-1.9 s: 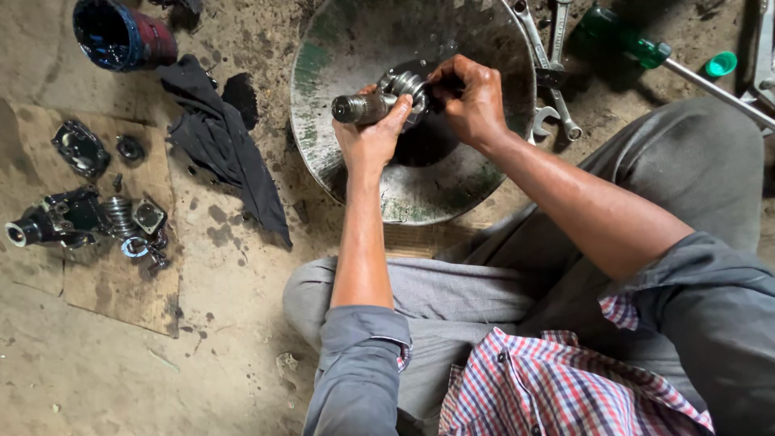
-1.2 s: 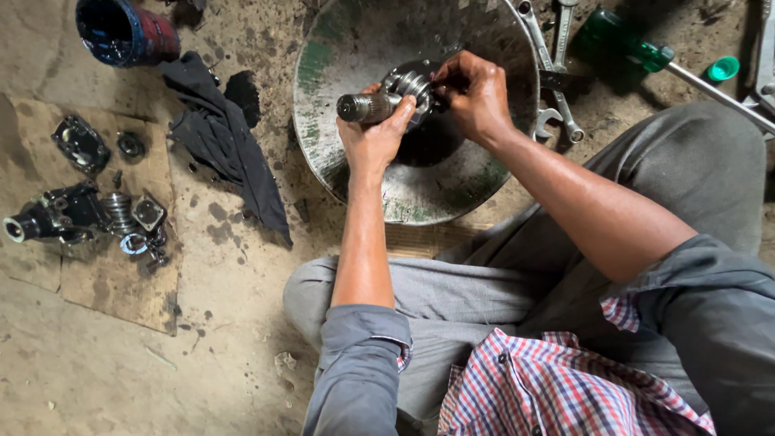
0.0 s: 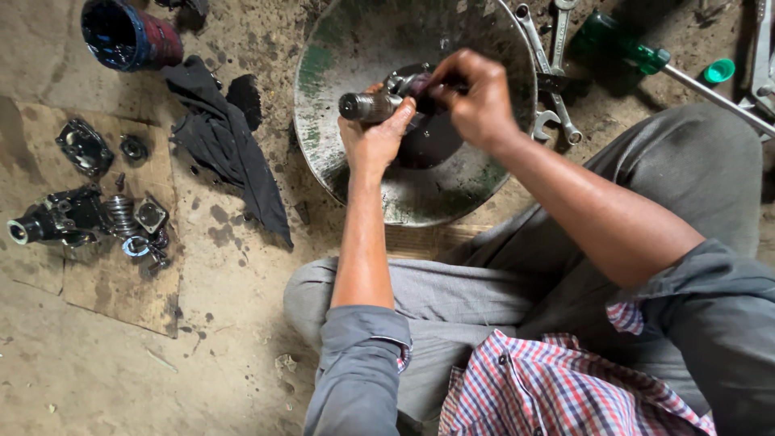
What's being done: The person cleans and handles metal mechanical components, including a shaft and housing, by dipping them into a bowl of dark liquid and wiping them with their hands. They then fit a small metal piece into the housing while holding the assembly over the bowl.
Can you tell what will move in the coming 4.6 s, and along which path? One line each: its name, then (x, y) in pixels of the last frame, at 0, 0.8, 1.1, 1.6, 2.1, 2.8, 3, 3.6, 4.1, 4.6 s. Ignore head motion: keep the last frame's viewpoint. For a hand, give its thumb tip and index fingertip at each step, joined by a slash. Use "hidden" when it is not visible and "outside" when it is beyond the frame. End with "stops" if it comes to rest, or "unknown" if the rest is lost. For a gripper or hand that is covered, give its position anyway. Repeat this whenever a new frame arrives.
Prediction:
splined steel shaft with roller housing: (387, 101) (381, 106) (380, 105) (385, 109) (381, 107) (387, 108) (388, 109) (365, 95) (391, 89) (396, 96)
small soaked dark red rag: (431, 86) (447, 105) (415, 99) (439, 98) (422, 96) (421, 83) hidden hidden hidden (398, 93)
left hand: (411, 103)/(388, 89) (400, 107)/(377, 78) (400, 108)/(378, 78) (405, 116)/(382, 77) (412, 118)/(392, 74) (420, 112)/(395, 83) (414, 114)/(393, 82) (384, 84)/(383, 58) (423, 87)/(401, 65) (424, 86)/(418, 75)
right hand: (436, 91)/(434, 80) (470, 109)/(451, 100) (416, 116)/(414, 94) (449, 104)/(438, 82) (416, 106)/(410, 87) (417, 83)/(411, 74) (459, 91)/(440, 69) (413, 106)/(398, 92) (419, 83)/(416, 64) (394, 98)/(382, 68)

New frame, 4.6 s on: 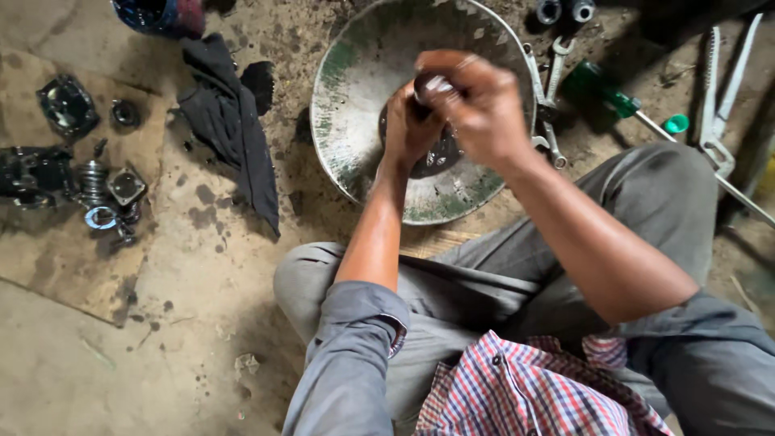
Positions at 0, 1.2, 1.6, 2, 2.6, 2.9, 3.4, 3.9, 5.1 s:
splined steel shaft with roller housing: (421, 102) (427, 99) (408, 112) (393, 103) (409, 113) (407, 102) (421, 108) (430, 113) (406, 133)
small soaked dark red rag: (436, 88) (455, 93) (432, 99) (407, 106) (423, 101) (432, 104) (444, 107) (457, 110) (436, 128)
left hand: (448, 98)/(444, 88) (441, 112)/(426, 81) (381, 72)/(392, 65) (362, 62)/(392, 66) (383, 72)/(407, 68) (388, 69)/(396, 56) (418, 100)/(422, 57) (425, 79)/(427, 47) (413, 121)/(408, 62)
right hand: (431, 93)/(427, 64) (460, 96)/(446, 68) (460, 154)/(435, 127) (412, 114)/(404, 93) (420, 122)/(430, 95) (426, 124)/(437, 117) (434, 117)/(430, 91) (454, 111)/(447, 105) (451, 134)/(433, 112)

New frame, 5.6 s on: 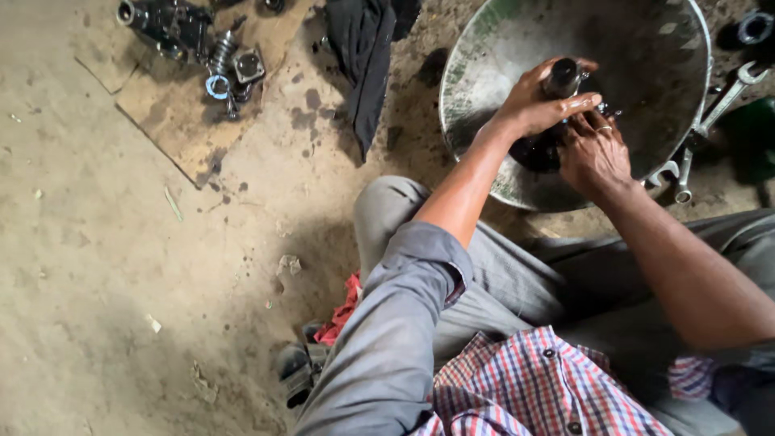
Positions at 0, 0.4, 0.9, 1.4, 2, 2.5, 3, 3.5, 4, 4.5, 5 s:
splined steel shaft with roller housing: (562, 87) (536, 59) (553, 55) (554, 58) (510, 38) (516, 54) (496, 56) (498, 64) (510, 56) (493, 49) (502, 44)
small soaked dark red rag: (594, 101) (609, 103) (613, 107) (617, 112) (633, 79) (608, 76) (584, 71) (562, 75) (572, 93) (611, 95) (566, 115)
left hand: (593, 104)/(588, 68) (570, 70)/(563, 68) (580, 47)/(585, 50) (566, 65)/(589, 35) (527, 39)/(544, 6) (528, 55)/(552, 17) (478, 37)/(511, 15) (484, 49)/(516, 28) (522, 60)/(532, 15) (504, 43)/(514, 20) (487, 20)/(513, 20)
right hand: (562, 147)/(568, 120) (609, 109)/(607, 91) (585, 103)/(617, 81) (594, 114)/(596, 111) (624, 94)/(645, 51) (594, 74)/(601, 67) (600, 66)/(604, 45) (568, 75)/(571, 50) (579, 81)/(574, 76) (620, 90)/(617, 75) (559, 125)/(559, 114)

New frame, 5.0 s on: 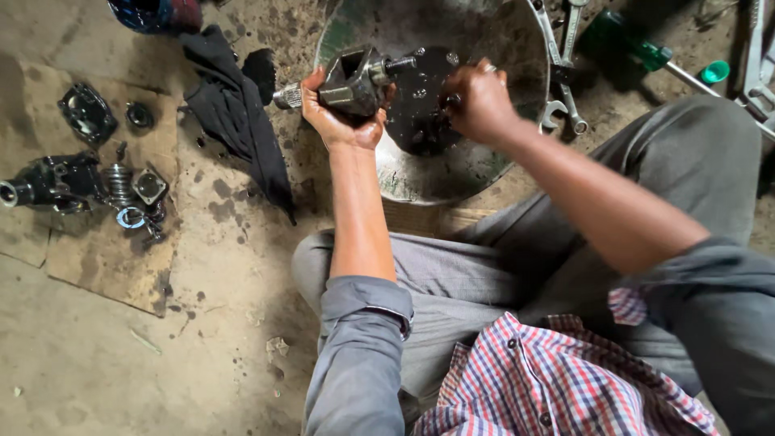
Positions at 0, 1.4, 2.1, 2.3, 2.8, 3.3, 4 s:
splined steel shaft with roller housing: (344, 84) (374, 98) (368, 97) (368, 98) (353, 100) (361, 98) (328, 99)
small soaked dark red rag: (448, 102) (437, 71) (436, 87) (436, 91) (435, 101) (432, 124) (451, 86)
left hand: (316, 73)/(341, 58) (350, 78)/(368, 74) (342, 80)/(364, 69) (342, 80)/(364, 71) (326, 98)/(342, 80) (370, 99)/(362, 54) (332, 95)/(327, 64)
right hand: (446, 113)/(442, 104) (429, 92)/(429, 73) (434, 85)/(423, 72) (432, 91)/(421, 75) (417, 88)/(415, 78) (429, 96)/(425, 98) (455, 60)/(444, 50)

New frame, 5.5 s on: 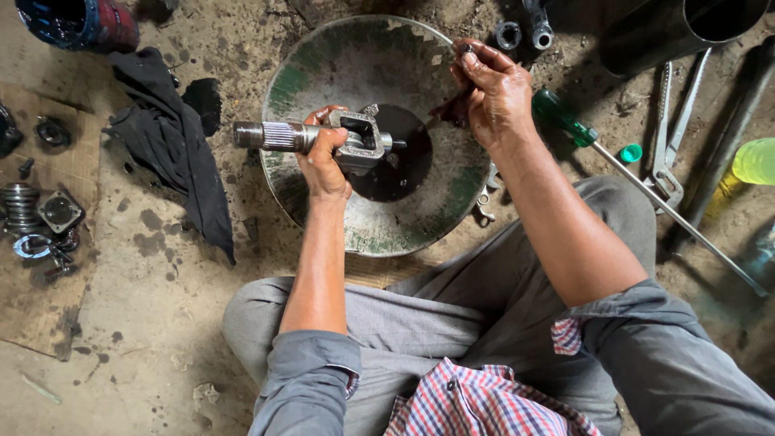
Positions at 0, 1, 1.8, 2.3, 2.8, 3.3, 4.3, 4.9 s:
splined steel shaft with roller housing: (327, 138) (330, 139) (332, 138) (331, 139) (331, 137) (324, 136) (303, 143) (322, 149)
small soaked dark red rag: (454, 109) (452, 114) (463, 120) (462, 119) (451, 120) (438, 123) (408, 162) (411, 154)
left hand: (337, 136)/(336, 111) (339, 134)/(336, 113) (343, 132)/(338, 114) (341, 133)/(336, 116) (340, 131)/(333, 113) (326, 129)/(332, 113) (272, 131)/(298, 116) (313, 132)/(320, 131)
right hand: (470, 56)/(468, 43) (479, 49)/(478, 51) (482, 74)/(492, 49) (453, 63)/(447, 59) (480, 52)/(483, 45) (441, 83)/(453, 57) (409, 166)/(401, 159) (401, 161)/(393, 148)

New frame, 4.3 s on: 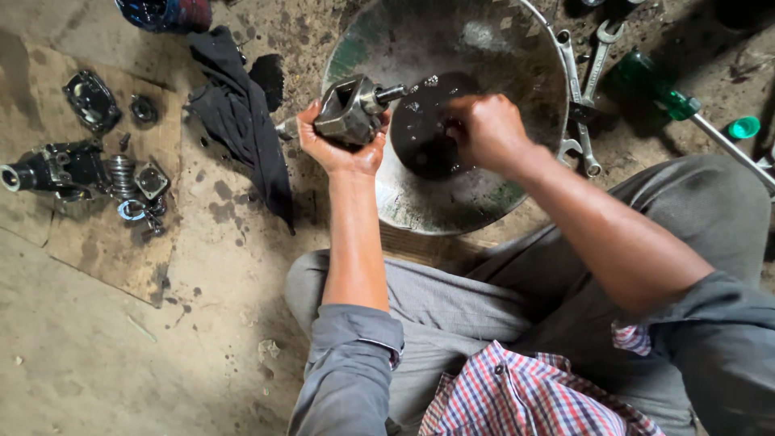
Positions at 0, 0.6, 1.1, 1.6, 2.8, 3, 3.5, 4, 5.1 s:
splined steel shaft with roller housing: (341, 113) (363, 118) (380, 116) (380, 116) (390, 117) (387, 117) (370, 114) (378, 120) (370, 117)
small soaked dark red rag: (454, 128) (454, 121) hidden hidden (467, 102) (469, 110) (430, 125) (443, 155) (454, 124)
left hand: (311, 101)/(336, 84) (352, 100)/(360, 99) (366, 108)/(394, 88) (359, 104)/(392, 86) (365, 103)/(407, 86) (363, 103)/(404, 88) (355, 115)/(372, 82) (392, 125)/(387, 78) (355, 110)/(385, 87)
right hand: (455, 133)/(446, 126) (442, 129)/(433, 115) (450, 109)/(457, 100) (451, 128)/(448, 111) (466, 115)/(451, 106) (455, 121)/(448, 109) (436, 117)/(435, 113) (452, 130)/(443, 127) (445, 131)/(441, 116)

